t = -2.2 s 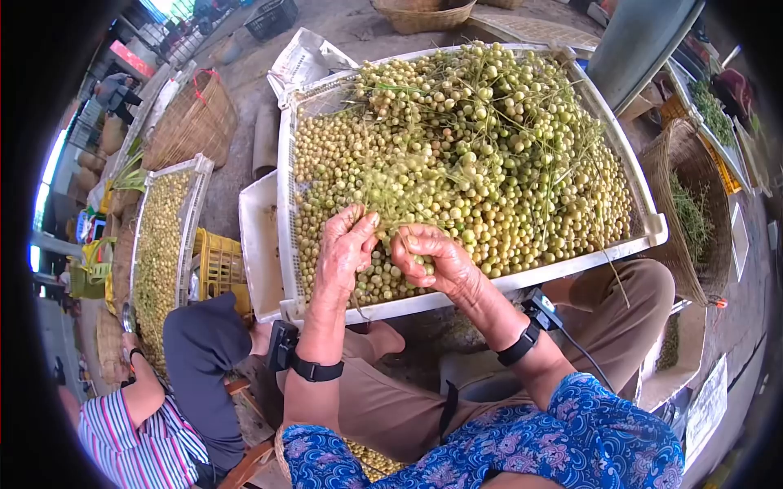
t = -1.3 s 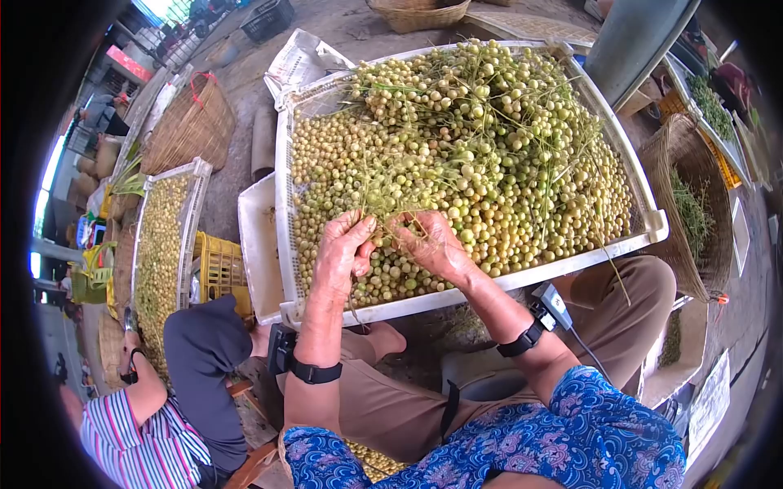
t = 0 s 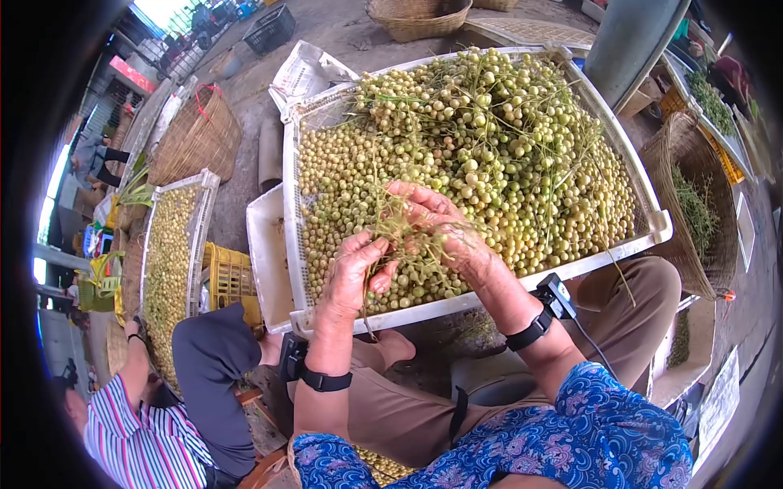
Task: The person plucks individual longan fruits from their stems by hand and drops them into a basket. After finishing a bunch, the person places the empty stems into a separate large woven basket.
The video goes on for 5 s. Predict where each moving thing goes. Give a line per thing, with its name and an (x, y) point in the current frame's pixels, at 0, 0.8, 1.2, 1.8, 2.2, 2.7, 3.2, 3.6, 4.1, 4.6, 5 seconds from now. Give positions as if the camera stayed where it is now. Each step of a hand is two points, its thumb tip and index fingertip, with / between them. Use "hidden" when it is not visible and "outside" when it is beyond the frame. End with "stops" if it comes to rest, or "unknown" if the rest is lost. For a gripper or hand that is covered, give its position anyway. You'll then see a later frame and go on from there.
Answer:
bundle of mostly stripped longan stems: (399, 232) (410, 248) (401, 253) (370, 233) (364, 225) (363, 228) (385, 227) (388, 224) (388, 221) (403, 230) (312, 212)
left hand: (377, 239)/(395, 233) (390, 250)/(396, 255) (379, 252)/(389, 244) (361, 246)/(377, 273) (361, 250)/(369, 263) (359, 259)/(374, 264) (378, 244)/(385, 271) (382, 241)/(390, 269) (381, 237)/(389, 255) (386, 237)/(386, 247) (309, 225)/(323, 234)
right hand: (409, 206)/(389, 193) (427, 212)/(417, 207) (428, 210)/(412, 204) (413, 211)/(412, 215) (403, 227)/(402, 232) (409, 227)/(404, 232) (409, 250)/(423, 251) (423, 242)/(418, 248) (470, 221)/(450, 220) (446, 233)/(444, 246) (386, 189)/(382, 187)

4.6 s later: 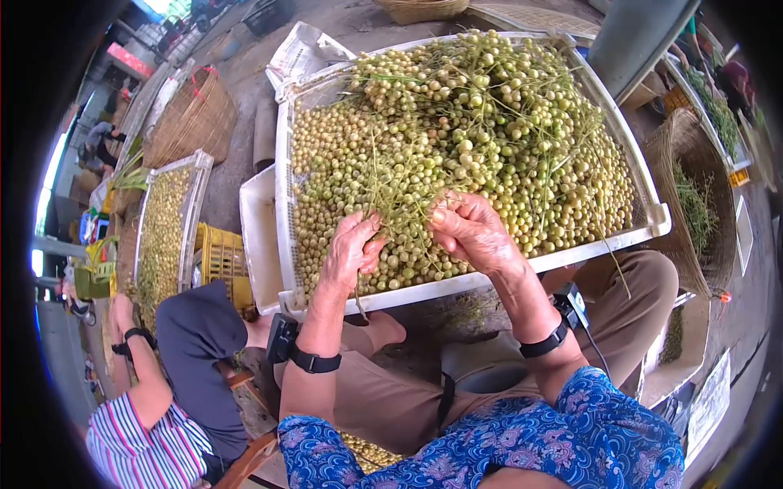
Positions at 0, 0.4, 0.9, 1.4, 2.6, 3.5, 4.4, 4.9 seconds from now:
bundle of mostly stripped longan stems: (391, 208) (300, 190) (382, 211) (507, 307) hidden hidden hidden hidden
bunch of longan fruit on stems: hidden hidden hidden hidden (451, 180) (443, 180) (376, 195) (357, 213)
left hand: (375, 216)/(374, 226) (296, 202)/(311, 212) (376, 237)/(374, 219) (465, 348)/(473, 305) (414, 220)/(415, 191) (406, 192)/(401, 200) (357, 208)/(363, 204) (370, 234)/(378, 231)
right hand: (435, 211)/(433, 225) (376, 167)/(372, 165) (389, 251)/(398, 228) (492, 323)/(491, 319) (432, 225)/(422, 213) (478, 113)/(470, 109) (450, 178)/(457, 184) (389, 260)/(392, 247)

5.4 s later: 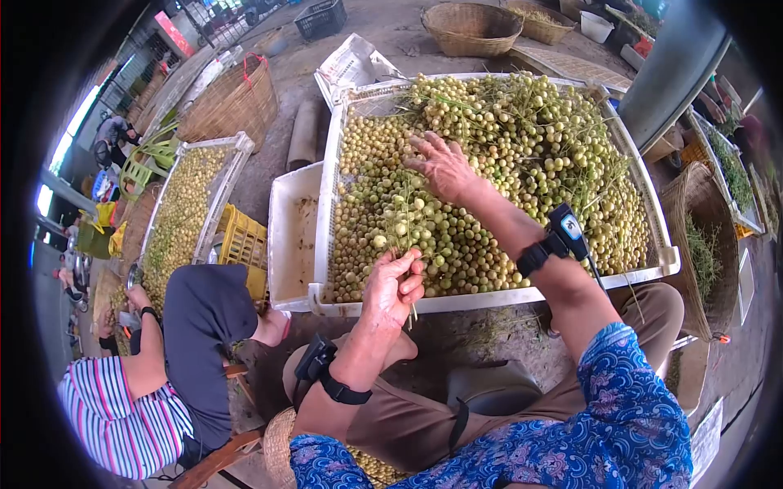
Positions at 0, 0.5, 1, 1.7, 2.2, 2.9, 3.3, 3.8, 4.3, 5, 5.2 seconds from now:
bunch of longan fruit on stems: (404, 224) (430, 221) (425, 219) (406, 217) (416, 225) (466, 208) (474, 217) (461, 219) (462, 220) (455, 231) (463, 226)
left hand: (410, 253)/(415, 253) (408, 247)/(427, 257) (396, 237)/(410, 246) (399, 234)/(412, 232) (409, 231)/(422, 242) (458, 244)/(459, 253) (460, 244)/(462, 257) (442, 236)/(443, 249) (438, 237)/(437, 249) (425, 246)/(424, 259) (432, 245)/(429, 257)
right hand: (428, 169)/(406, 159) (450, 164)/(424, 155) (475, 144)/(475, 141) (472, 233)/(470, 221) (431, 288)/(423, 266) (495, 175)/(486, 171) (488, 169)/(492, 172) (486, 166)/(487, 165) (488, 163)/(490, 162) (482, 169)/(482, 169) (495, 165)/(494, 165)

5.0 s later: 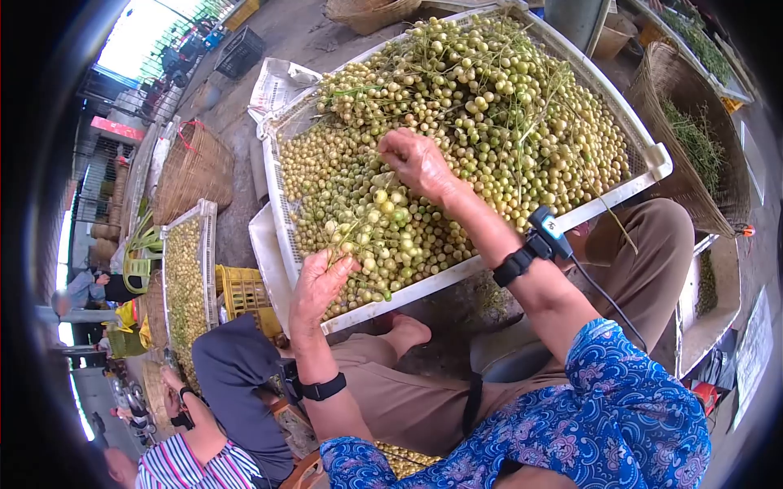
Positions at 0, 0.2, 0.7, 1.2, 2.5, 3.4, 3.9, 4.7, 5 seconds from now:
bunch of longan fruit on stems: (374, 230) (379, 221) (376, 228) (389, 223) (363, 235) (373, 240) (358, 242) (338, 265) (335, 259)
left hand: (348, 258)/(354, 268) (353, 255)/(358, 265) (338, 259)/(339, 260) (340, 254)/(341, 258) (338, 271)/(344, 279) (343, 271)/(346, 285) (332, 276)/(336, 287) (309, 291)/(316, 299) (303, 288)/(313, 298)
right hand: (385, 152)/(385, 152) (399, 140)/(399, 140) (414, 144)/(419, 130) (420, 170)/(395, 177) (395, 187)/(379, 182) (387, 156)/(389, 162) (369, 162)/(369, 170) (375, 147)/(375, 155) (372, 160)/(370, 142)

